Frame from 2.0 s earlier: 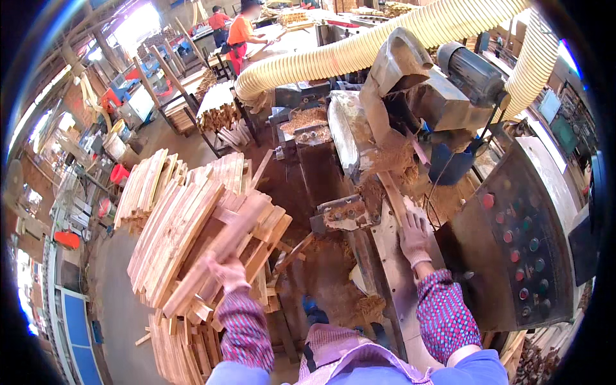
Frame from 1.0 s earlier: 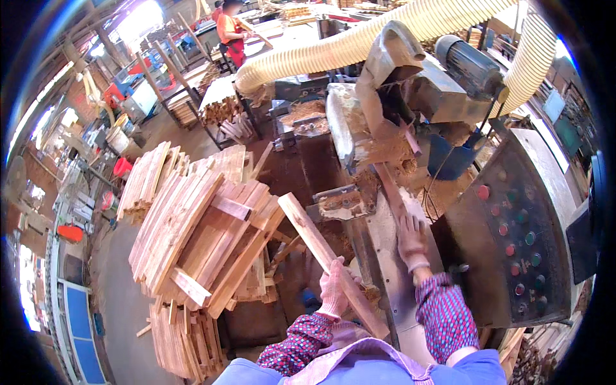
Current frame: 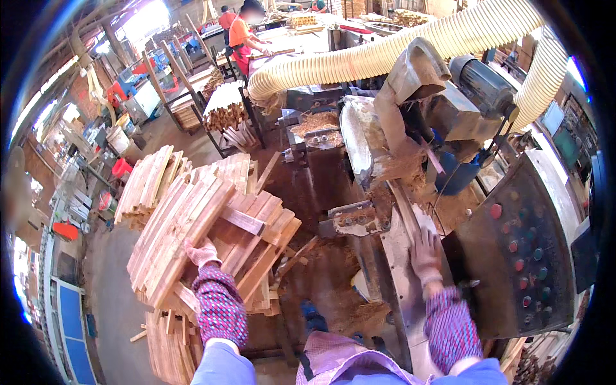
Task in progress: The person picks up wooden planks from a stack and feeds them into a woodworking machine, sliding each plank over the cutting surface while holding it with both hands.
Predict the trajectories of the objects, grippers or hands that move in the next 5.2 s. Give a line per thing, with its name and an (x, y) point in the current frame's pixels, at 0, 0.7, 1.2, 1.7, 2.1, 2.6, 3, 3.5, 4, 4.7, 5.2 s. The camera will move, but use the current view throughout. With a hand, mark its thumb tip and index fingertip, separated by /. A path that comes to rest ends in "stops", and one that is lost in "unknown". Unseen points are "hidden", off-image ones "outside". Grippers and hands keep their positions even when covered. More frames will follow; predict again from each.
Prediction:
wooden plank: (407, 218) (403, 191) hidden hidden hidden hidden hidden hidden hidden hidden hidden
wooden plank: (193, 243) (401, 289) (409, 208) (404, 196) hidden hidden hidden hidden hidden hidden hidden
wooden plank: hidden (353, 280) (347, 287) (418, 289) (411, 214) (412, 209) hidden hidden hidden hidden hidden
wooden plank: hidden hidden hidden (195, 235) (191, 237) (278, 280) (423, 283) (412, 220) hidden hidden hidden
wooden plank: hidden hidden hidden hidden hidden (282, 289) (334, 268) (326, 264) (422, 281) (401, 210) hidden
wooden plank: hidden hidden hidden hidden hidden hidden hidden hidden (188, 223) (248, 278) (426, 280)
wooden plank: hidden hidden hidden hidden hidden hidden hidden hidden hidden (248, 288) (337, 282)
left hand: (185, 242)/(186, 237) (346, 281)/(355, 274) (349, 287)/(348, 281) (258, 246)/(260, 248) (189, 223)/(189, 223) (305, 289)/(308, 279) (340, 278)/(343, 270) (331, 274)/(332, 265) (196, 224)/(211, 229) (247, 282)/(250, 268) (324, 271)/(337, 266)
right hand: (414, 248)/(421, 230) (405, 355)/(417, 333) (412, 236)/(417, 219) (410, 354)/(425, 333) (420, 257)/(426, 240) (345, 322)/(343, 287) (417, 344)/(428, 328) (391, 254)/(393, 240) (422, 340)/(435, 323) (330, 306)/(326, 268) (418, 334)/(427, 318)

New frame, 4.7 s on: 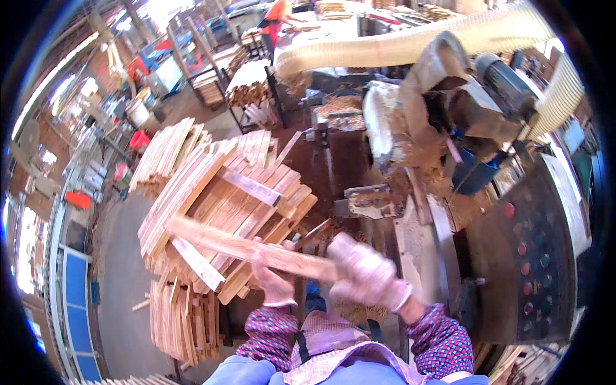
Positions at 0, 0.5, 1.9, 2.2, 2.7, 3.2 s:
wooden plank: (258, 250) (435, 271) hidden hidden hidden hidden
wooden plank: (260, 257) (349, 261) (425, 196) (432, 193) hidden hidden
wooden plank: hidden hidden (213, 206) (292, 236) (433, 254) (425, 200)
wooden plank: hidden hidden hidden (289, 244) (336, 254) (322, 229)
left hand: (257, 253)/(261, 240) (336, 250)/(349, 247) (200, 206)/(206, 201) (294, 248)/(308, 246) (338, 256)/(343, 250) (344, 250)/(342, 241)
right hand: (338, 286)/(339, 245) (419, 328)/(430, 312) (429, 227)/(435, 214) (348, 295)/(351, 260) (425, 312)/(438, 297) (365, 298)/(371, 269)

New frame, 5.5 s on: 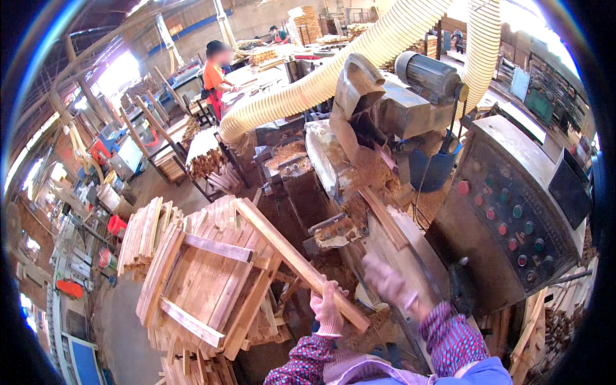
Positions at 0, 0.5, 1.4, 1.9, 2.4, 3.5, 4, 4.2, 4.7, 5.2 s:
wooden plank: (299, 265) (418, 295) (349, 202) hidden hidden hidden hidden hidden hidden hidden
wooden plank: (164, 274) (164, 274) (231, 278) (408, 275) (369, 223) hidden hidden hidden hidden hidden
wooden plank: hidden hidden (230, 284) (319, 289) (313, 271) (385, 202) hidden hidden hidden hidden
wooden plank: hidden hidden hidden hidden hidden (172, 270) (168, 285) (191, 282) (412, 291) (370, 211)
wooden plank: hidden hidden hidden hidden hidden hidden hidden (185, 285) (344, 282) (324, 280)
wooden plank: hidden hidden hidden hidden hidden (179, 269) (188, 296) stops
left hand: (330, 283)/(323, 276) (183, 249)/(202, 258) (253, 290)/(262, 283) (327, 297)/(333, 292) (349, 293)/(343, 285) (177, 289)/(161, 281) (177, 296)/(172, 298) (215, 312)/(213, 299) (359, 282)/(359, 287) (348, 287)/(348, 287)
right hand: (373, 277)/(368, 258) (434, 350)/(445, 329) (299, 310)/(288, 276) (424, 325)/(431, 307) (363, 302)/(364, 275) (393, 223)/(392, 207) (390, 278)/(390, 267) (354, 315)/(352, 295) (420, 344)/(430, 322) (382, 242)/(381, 227)

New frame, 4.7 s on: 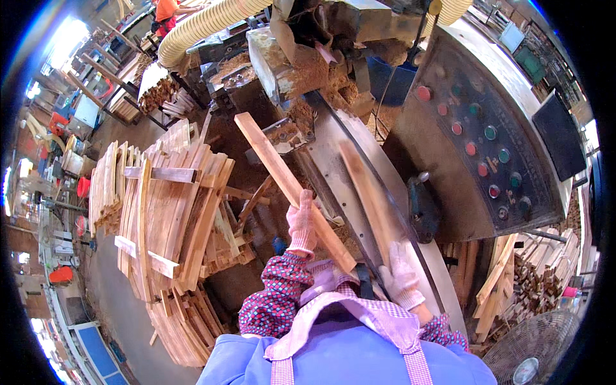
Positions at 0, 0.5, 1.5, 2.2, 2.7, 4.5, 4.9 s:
wooden plank: (372, 205) (324, 113) hidden hidden hidden hidden hidden
wooden plank: (294, 191) (272, 189) (332, 122) hidden hidden hidden hidden
wooden plank: (143, 229) (143, 229) (160, 209) (364, 174) (326, 126) hidden hidden
wooden plank: hidden hidden hidden (291, 206) (262, 185) hidden hidden
pale wooden plank: (161, 174) (161, 174) (161, 174) (161, 174) (161, 174) (251, 171) (262, 175)
left hand: (309, 191)/(311, 197) (298, 196)/(299, 197) (177, 223)/(176, 220) (297, 207)/(298, 199) (280, 191)/(278, 184) (293, 214)/(284, 189) (310, 216)/(295, 189)
right hand: (381, 267)/(392, 243) (338, 147)/(336, 131) (338, 149)/(338, 133) (387, 232)/(391, 214) (314, 203)/(312, 176) (359, 170)/(361, 152) (326, 243)/(326, 207)

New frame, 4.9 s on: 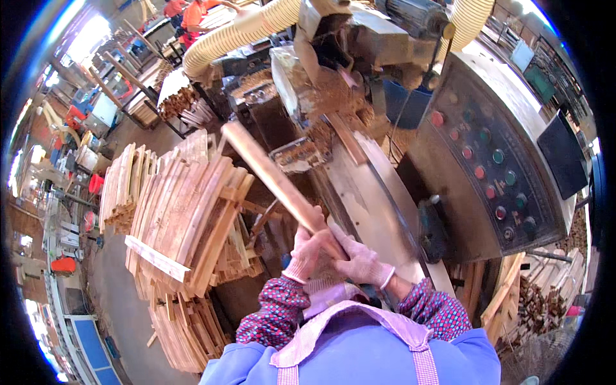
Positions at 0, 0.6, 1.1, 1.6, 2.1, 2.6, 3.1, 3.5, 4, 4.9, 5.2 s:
pale wooden plank: (284, 191) (356, 154) (339, 143) hidden hidden hidden hidden hidden hidden hidden hidden
pale wooden plank: (157, 258) (159, 255) (237, 216) (371, 184) (346, 145) hidden hidden hidden hidden hidden hidden
wooden plank: hidden hidden (239, 224) (284, 217) (283, 181) (378, 193) (350, 147) hidden hidden hidden hidden
wooden plank: hidden hidden hidden hidden hidden (203, 223) (250, 245) (347, 222) (353, 135) hidden hidden
wooden plank: hidden hidden hidden hidden hidden hidden (254, 249) (304, 229) (291, 221) (354, 142) (337, 127)
left hand: (324, 234)/(311, 207) (166, 257)/(161, 261) (262, 247)/(258, 225) (302, 251)/(301, 228) (332, 233)/(319, 208) (196, 225)/(205, 221) (235, 252)/(242, 239) (300, 227)/(313, 225) (293, 222)/(299, 219) (193, 221)/(196, 216) (187, 222)/(193, 218)
right hand: (338, 260)/(340, 225) (381, 199)/(382, 182) (283, 274)/(284, 234) (389, 244)/(396, 224) (333, 248)/(341, 215) (399, 253)/(404, 236) (332, 193)/(332, 170) (378, 292)/(386, 264) (362, 164)/(362, 149) (371, 177)/(375, 161) (343, 158)/(346, 144)

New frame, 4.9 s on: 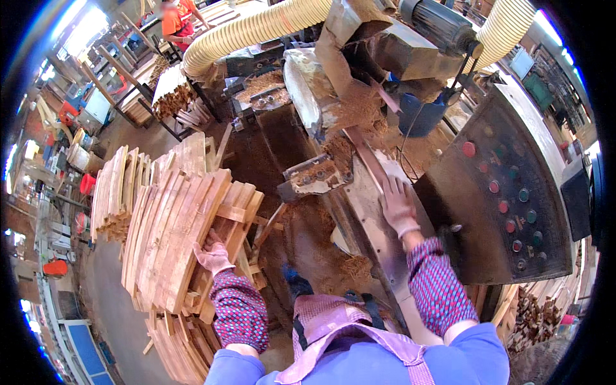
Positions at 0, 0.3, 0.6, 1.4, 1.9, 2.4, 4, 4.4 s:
wooden plank: (371, 162) (356, 148) (366, 151) hidden hidden hidden hidden hidden
wooden plank: (197, 239) (195, 243) (277, 285) (365, 159) (352, 141) hidden hidden hidden
wooden plank: hidden hidden (275, 288) (283, 250) (378, 237) (363, 150) hidden hidden
wooden plank: hidden hidden hidden (182, 245) (182, 245) (204, 248) (351, 145) hidden
wooden plank: hidden hidden hidden hidden hidden (210, 252) (368, 233) (371, 164)
left hand: (191, 244)/(193, 236) (184, 245)/(190, 239) (266, 276)/(273, 265) (281, 245)/(290, 241) (222, 233)/(230, 234) (191, 250)/(195, 242) (260, 227)/(261, 230) (169, 237)/(172, 230)
right hand: (384, 197)/(388, 180) (358, 179)/(361, 164) (345, 302)/(333, 269) (376, 189)/(378, 171) (395, 303)/(408, 277) (375, 179)/(377, 164) (393, 300)/(402, 273) (388, 203)/(391, 186)

